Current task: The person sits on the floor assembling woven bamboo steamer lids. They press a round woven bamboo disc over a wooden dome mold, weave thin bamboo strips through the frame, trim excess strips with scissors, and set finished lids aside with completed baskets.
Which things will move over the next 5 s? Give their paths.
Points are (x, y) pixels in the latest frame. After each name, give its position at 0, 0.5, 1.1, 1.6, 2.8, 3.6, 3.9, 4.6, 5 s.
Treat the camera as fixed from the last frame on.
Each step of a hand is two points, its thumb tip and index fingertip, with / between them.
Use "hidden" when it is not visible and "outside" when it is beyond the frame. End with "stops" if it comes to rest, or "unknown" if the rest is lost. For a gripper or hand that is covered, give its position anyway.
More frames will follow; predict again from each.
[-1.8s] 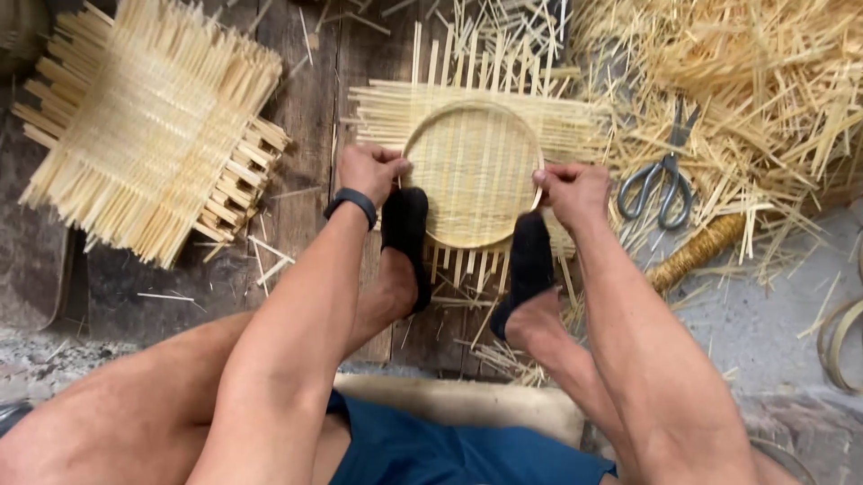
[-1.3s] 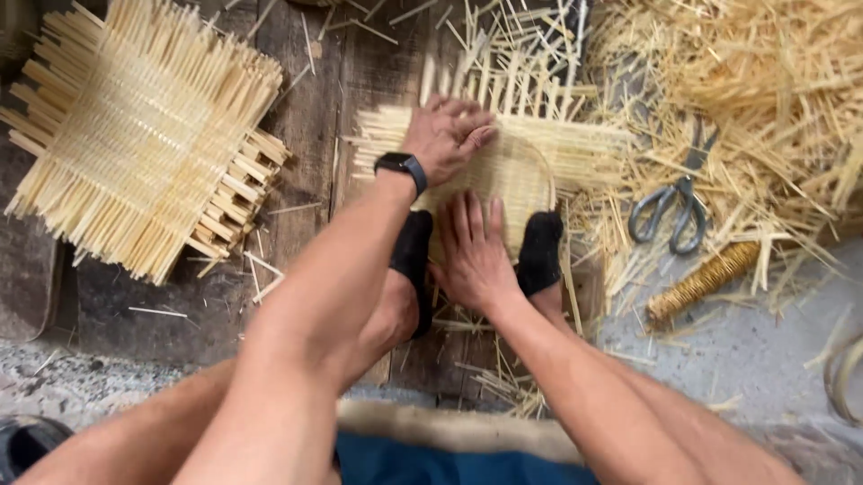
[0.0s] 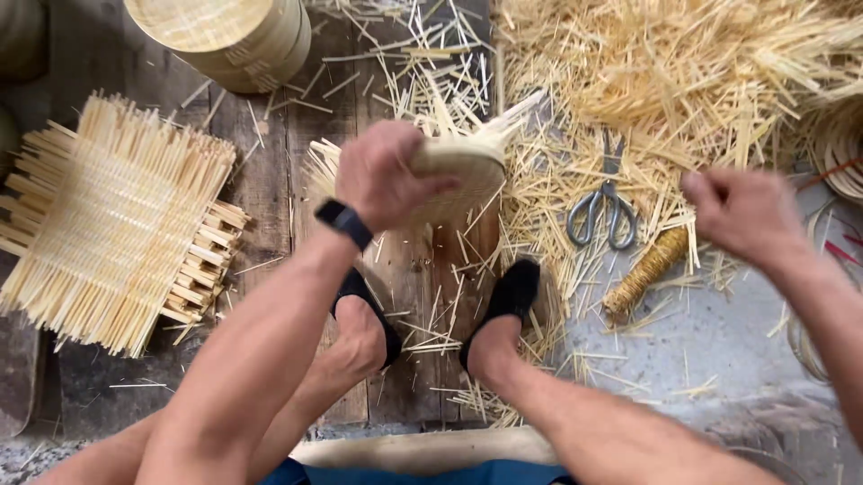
woven bamboo mat shaped into a round lid: (445, 178) (426, 211) (449, 222) (459, 218) (457, 222) (456, 221) (456, 223) (461, 228) (457, 221)
round dark wooden mold: hidden (430, 210) (451, 221) (459, 219) (457, 224) (455, 223) (455, 225) (460, 230) (456, 222)
metal scissors: (605, 195) (603, 191) (570, 252) (547, 218) (538, 219) (540, 208) (525, 209) (524, 207) (525, 199)
left hand: (450, 182)/(422, 164) (436, 233)/(412, 201) (448, 257)/(476, 197) (470, 255)/(475, 201) (481, 246)/(427, 186) (471, 257)/(469, 196) (459, 269)/(479, 209) (455, 268)/(489, 216) (472, 255)/(464, 194)
right hand: (677, 181)/(687, 205) (583, 233)/(613, 223) (555, 273)/(578, 261) (542, 234)/(569, 232) (555, 227)/(567, 224) (554, 233)/(561, 213) (557, 217)/(560, 220) (545, 225)/(554, 210) (547, 224)/(556, 202)

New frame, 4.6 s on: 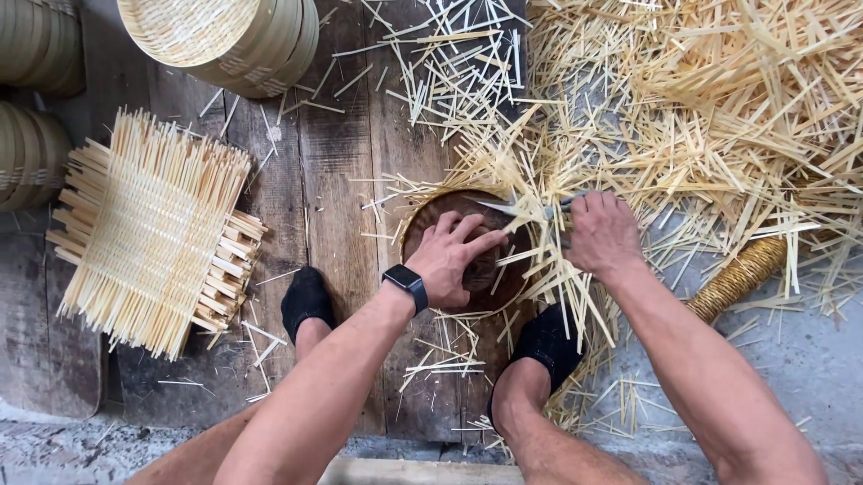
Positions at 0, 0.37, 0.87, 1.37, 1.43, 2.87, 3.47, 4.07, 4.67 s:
woven bamboo mat shaped into a round lid: (467, 251) (462, 242) (460, 248) (458, 244) (459, 244) (485, 261) (481, 261) (477, 246) (453, 248)
round dark wooden mold: (468, 251) (464, 241) (462, 246) (458, 243) (458, 244) (479, 263) (481, 257) (477, 239) (540, 265)
metal scissors: (550, 216) (550, 208) (542, 220) (552, 218) (553, 218) (695, 212) stops
left hand: (462, 294)/(502, 234) (482, 278)/(473, 208) (481, 283)/(479, 207) (474, 284)/(486, 214) (469, 285)/(489, 219) (487, 198)/(466, 197) (424, 246)/(418, 244) (436, 281)/(429, 263) (395, 207)/(408, 226)
right hand: (579, 231)/(590, 214) (580, 232)/(593, 206) (577, 235)/(582, 206) (604, 199)/(599, 193) (605, 198)/(599, 195) (535, 246)/(540, 248) (540, 264)/(538, 268) (527, 265)/(534, 262) (561, 290)/(562, 243)

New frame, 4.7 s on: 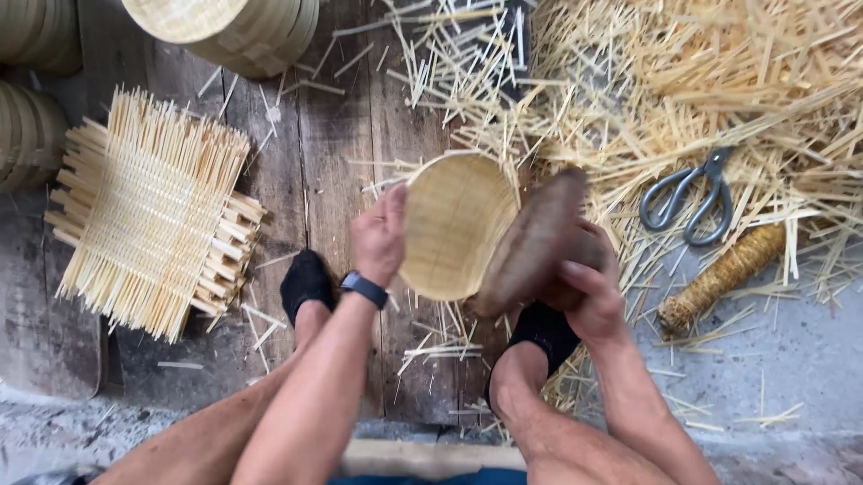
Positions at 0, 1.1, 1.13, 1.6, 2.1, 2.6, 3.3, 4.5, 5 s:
woven bamboo mat shaped into a round lid: (456, 226) outside outside outside stops
round dark wooden mold: (542, 249) (596, 272) (597, 272) (543, 260) (475, 223) (466, 227) hidden hidden hidden
square woven bamboo mat: (152, 213) (152, 213) (152, 213) (152, 213) (152, 213) (118, 243) (448, 220) (435, 200) (395, 174)
left hand: (400, 189)/(412, 209) (199, 44)/(218, 23) (202, 46)/(221, 25) (374, 156)/(363, 147) (276, 210)/(287, 193) (115, 219)/(119, 212) (449, 331)/(454, 284) (428, 255)/(392, 218) (387, 250)/(376, 229)
right hand: (563, 271)/(565, 226) (621, 292)/(626, 246) (623, 291)/(627, 245) (582, 275)/(566, 231) (537, 246)/(526, 242) (551, 259)/(540, 256) (534, 253)/(531, 240) (630, 248)/(674, 226) outside

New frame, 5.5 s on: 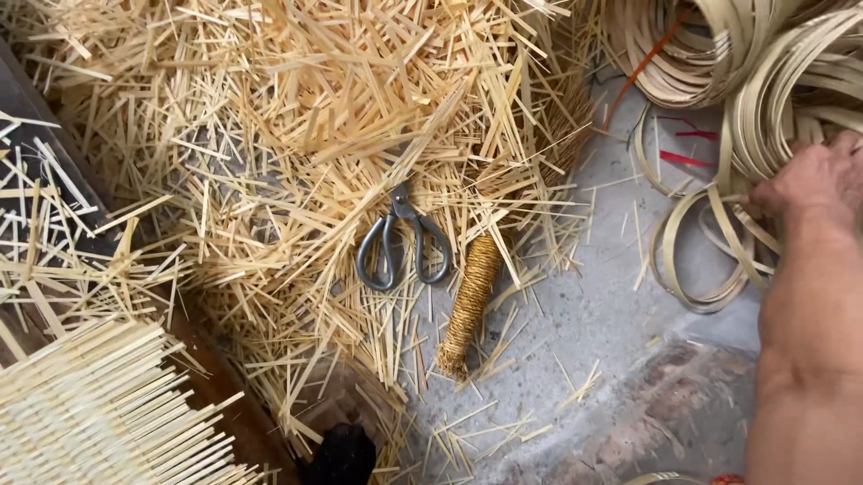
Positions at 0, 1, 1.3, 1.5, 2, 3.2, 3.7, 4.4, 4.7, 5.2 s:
square woven bamboo mat: (64, 429) (49, 467) outside outside outside outside stops
bundle of bamboo hoops: (796, 108) (550, 417) (564, 391) (539, 393) stops
bamboo rim hoop: hidden hidden hidden (620, 370) (721, 412) outside outside outside outside outside
right hand: (738, 185)/(807, 141) (553, 461)/(565, 437) (558, 444)/(557, 423) (571, 440)/(580, 423) (612, 482)/(642, 481) outside outside outside/(150, 458) (171, 452)/(179, 431) (179, 437)/(190, 423)

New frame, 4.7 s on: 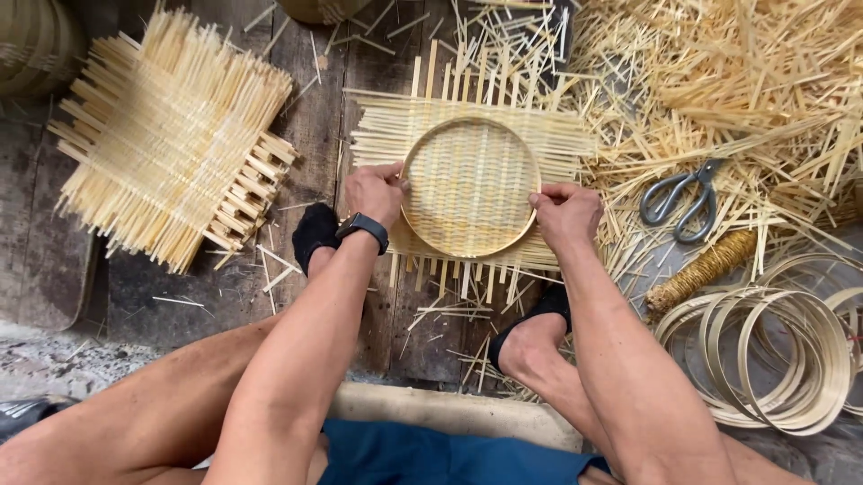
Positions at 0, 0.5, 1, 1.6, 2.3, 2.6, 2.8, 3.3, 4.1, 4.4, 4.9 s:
round dark wooden mold: hidden hidden hidden hidden hidden hidden hidden (483, 169) (481, 172) (483, 170) (498, 194)
metal scissors: (688, 197) (688, 197) (688, 197) (688, 197) (688, 197) (688, 197) (688, 197) (666, 196) (630, 194) (594, 217) (561, 219)
square woven bamboo mat: (471, 178) (471, 178) (471, 178) (503, 160) (480, 204) (480, 192) (494, 143) (479, 173) (478, 177) (482, 173) (498, 195)
bamboo rim hoop: (471, 187) (474, 183) (483, 179) (501, 177) (483, 207) (480, 193) (496, 146) hidden hidden hidden hidden
left hand: (399, 177)/(398, 163) (408, 180)/(402, 174) (421, 171)/(410, 165) (491, 108)/(493, 103) (484, 125)/(475, 140) (493, 148)/(477, 127) (513, 133)/(495, 105) (483, 210)/(470, 179) (503, 206)/(477, 130) (500, 206)/(488, 125) (514, 228)/(513, 159)
right hand: (536, 194)/(543, 187) (540, 190)/(545, 189) (552, 187)/(557, 187) (431, 247)/(445, 184) (509, 136)/(510, 151) (637, 124)/(624, 130) (726, 198)/(726, 196) (632, 215)/(675, 217) (577, 205)/(574, 213) (559, 223)/(568, 240) (563, 242)/(585, 234)

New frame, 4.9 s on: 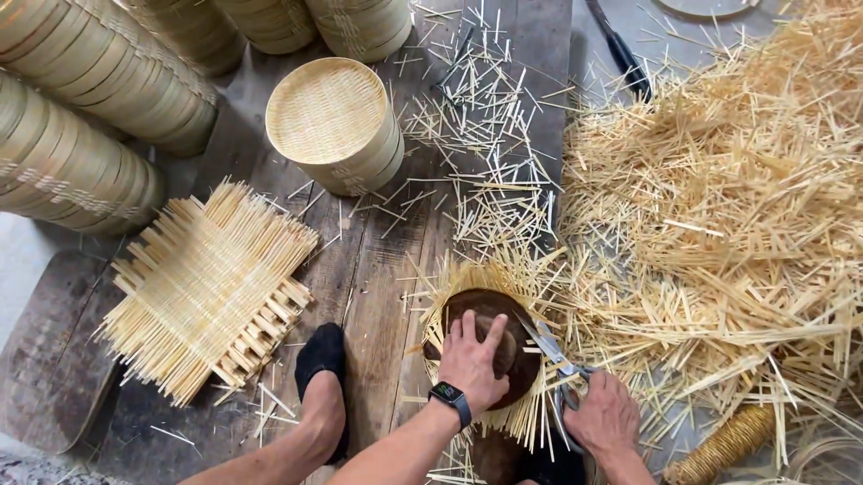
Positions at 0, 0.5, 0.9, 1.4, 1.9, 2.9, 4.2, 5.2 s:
metal scissors: (566, 369) (574, 360) (568, 351) (568, 351) (570, 351) (571, 349) (566, 355) (568, 360)
left hand: (505, 382)/(502, 313) (496, 387)/(509, 322) (477, 385)/(516, 338) (504, 387)/(499, 320) (496, 385)/(510, 330) (504, 382)/(471, 307) (503, 399)/(514, 334) (498, 412)/(515, 348)
right hand: (570, 395)/(595, 388) (575, 375)/(602, 369) (573, 364)/(600, 353) (584, 370)/(594, 350) (591, 371)/(599, 361) (576, 364)/(604, 356) (588, 366)/(600, 362) (590, 379)/(596, 372)

